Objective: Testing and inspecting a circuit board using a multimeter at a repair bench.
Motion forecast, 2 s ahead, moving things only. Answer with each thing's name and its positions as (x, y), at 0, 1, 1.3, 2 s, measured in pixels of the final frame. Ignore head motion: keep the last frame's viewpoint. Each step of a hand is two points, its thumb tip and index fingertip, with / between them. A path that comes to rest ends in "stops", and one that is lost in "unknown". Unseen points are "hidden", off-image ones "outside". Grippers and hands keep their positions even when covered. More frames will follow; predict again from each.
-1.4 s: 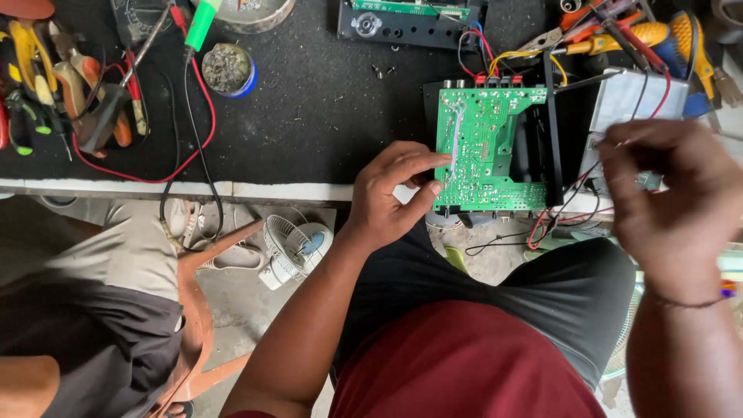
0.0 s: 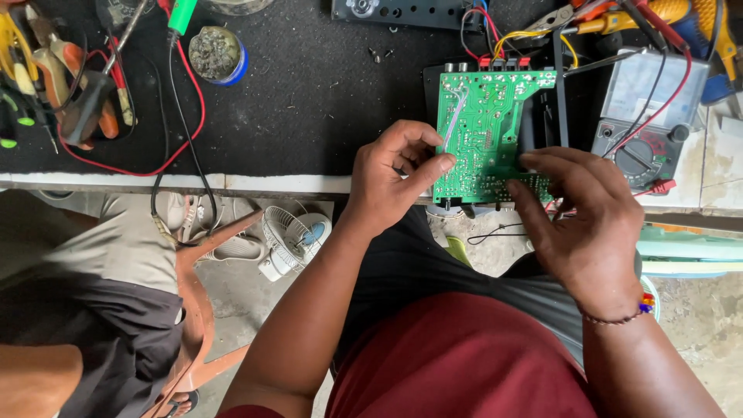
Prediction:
green circuit board: (489, 137) (494, 133) (505, 132) (513, 184)
left hand: (448, 161)/(438, 147) (447, 162)/(436, 132) (470, 209)/(445, 128) (476, 234)/(464, 149)
right hand: (512, 182)/(524, 163) (504, 212)/(527, 155) (502, 223)/(532, 173) (499, 300)/(524, 241)

